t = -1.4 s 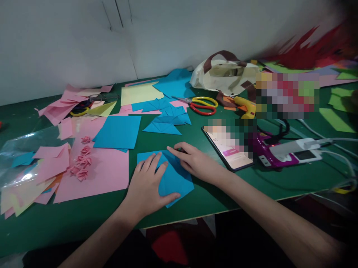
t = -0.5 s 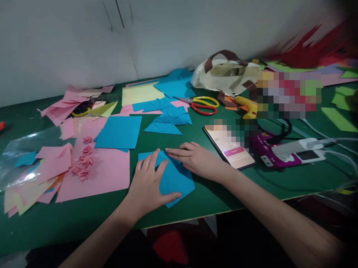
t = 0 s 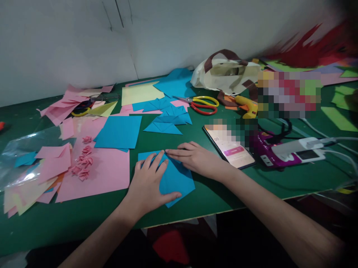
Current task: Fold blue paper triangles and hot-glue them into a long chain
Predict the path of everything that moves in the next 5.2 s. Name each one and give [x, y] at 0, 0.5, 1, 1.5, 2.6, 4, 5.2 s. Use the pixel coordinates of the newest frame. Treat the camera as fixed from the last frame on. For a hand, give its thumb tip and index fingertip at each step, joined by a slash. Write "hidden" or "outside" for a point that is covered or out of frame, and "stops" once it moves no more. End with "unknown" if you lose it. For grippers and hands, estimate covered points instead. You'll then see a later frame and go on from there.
left hand: [179, 194]/[168, 161] [179, 194]/[168, 161] [179, 193]/[168, 161] [180, 193]/[169, 160] [180, 194]/[171, 155] [183, 198]/[183, 170] unknown
right hand: [181, 161]/[167, 155] [181, 161]/[167, 155] [180, 162]/[167, 156] [181, 162]/[167, 155] [180, 158]/[178, 151] [195, 194]/[186, 188] [187, 174]/[188, 174]

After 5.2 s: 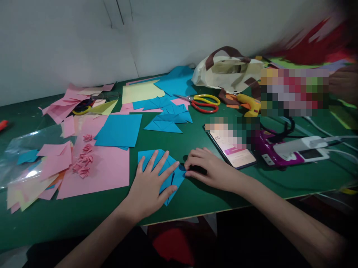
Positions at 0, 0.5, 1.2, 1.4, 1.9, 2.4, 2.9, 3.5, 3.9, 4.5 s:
blue origami paper: [164, 173] [164, 174] [164, 174] [165, 174] [169, 182] [170, 186] [178, 181] [177, 175] [176, 171] [174, 170]
right hand: [186, 173]/[187, 172] [183, 173]/[189, 172] [182, 171]/[187, 169] [187, 164]/[188, 169] [179, 207]/[177, 181] [186, 171]/[172, 169] [189, 219]/[176, 189] [197, 211]/[182, 188] [196, 187]/[183, 185] [195, 185]/[192, 186]

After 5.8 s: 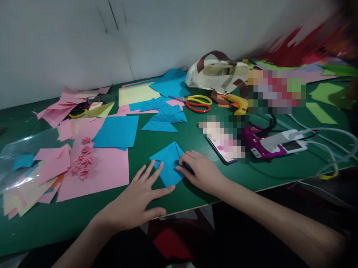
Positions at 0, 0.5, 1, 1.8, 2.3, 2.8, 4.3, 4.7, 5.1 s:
left hand: [164, 212]/[177, 187] [167, 199]/[174, 188] [169, 199]/[172, 195] [170, 198]/[174, 192] [169, 198]/[174, 190] [169, 198]/[174, 191] [169, 202]/[175, 185] [171, 201]/[178, 181] [170, 201]/[177, 182]
right hand: [177, 168]/[182, 169] [177, 167]/[182, 170] [177, 168]/[182, 170] [177, 166]/[182, 169] [178, 166]/[182, 169] [178, 166]/[182, 169] [175, 177]/[180, 166] [184, 173]/[185, 167] [187, 171]/[187, 165]

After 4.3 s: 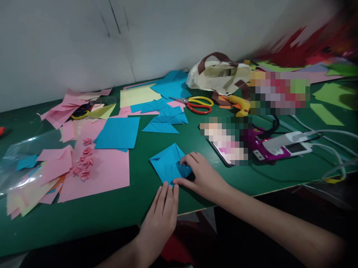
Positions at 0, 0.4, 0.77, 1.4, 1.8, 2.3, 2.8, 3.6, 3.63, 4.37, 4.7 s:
left hand: [170, 204]/[176, 187] [171, 203]/[179, 183] [171, 203]/[178, 184] [172, 203]/[180, 183] [177, 203]/[177, 185] [162, 185]/[170, 181] [170, 192]/[175, 182] [183, 209]/[175, 179] [184, 209]/[176, 179] [181, 208]/[177, 180] [180, 207]/[177, 179]
right hand: [176, 179]/[181, 168] [185, 175]/[186, 169] [188, 173]/[188, 167] [198, 166]/[191, 168] [190, 169]/[180, 159] [188, 165]/[184, 173] [190, 176]/[188, 176] [183, 169]/[188, 171] stops

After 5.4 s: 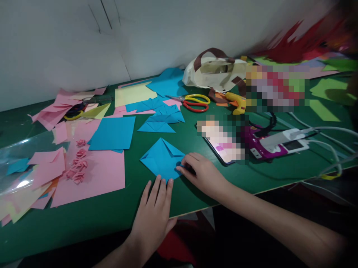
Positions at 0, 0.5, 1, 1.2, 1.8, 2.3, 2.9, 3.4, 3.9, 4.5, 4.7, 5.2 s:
left hand: [178, 211]/[173, 180] [174, 211]/[172, 182] [175, 210]/[169, 183] [175, 209]/[171, 182] [173, 210]/[169, 190] [177, 209]/[171, 182] [164, 189]/[165, 173] [157, 176]/[154, 162] [159, 179]/[164, 171] [168, 183]/[165, 188] [168, 183]/[166, 185] [165, 186]/[168, 193]
right hand: [178, 167]/[183, 170] [180, 166]/[185, 171] [179, 166]/[185, 170] [179, 166]/[185, 171] [187, 164]/[180, 168] [184, 176]/[180, 170] [173, 178]/[174, 161] [176, 160]/[172, 160] [175, 166]/[167, 162] [173, 171]/[176, 170] [178, 177]/[175, 171] [178, 178]/[178, 176]

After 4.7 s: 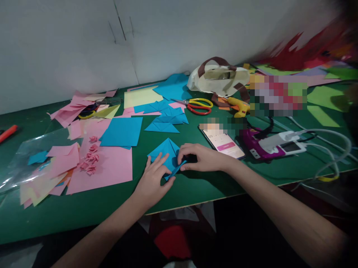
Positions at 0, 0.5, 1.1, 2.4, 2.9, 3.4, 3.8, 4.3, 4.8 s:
blue origami paper: [167, 159] [169, 159] [168, 158] [169, 159] [169, 159] [168, 153] stops
left hand: [172, 177]/[170, 179] [169, 180]/[172, 187] [169, 179]/[172, 184] [161, 171]/[164, 162] [155, 169]/[162, 164] [155, 162]/[161, 160] [152, 159]/[156, 161] [153, 157]/[154, 158] [155, 158]/[153, 162]
right hand: [181, 171]/[178, 167] [181, 172]/[181, 171] [177, 178]/[176, 179] [179, 163]/[175, 154] [182, 171]/[175, 159] [184, 159]/[176, 159] [183, 158]/[180, 160] [183, 154]/[189, 158] [186, 153]/[188, 155]

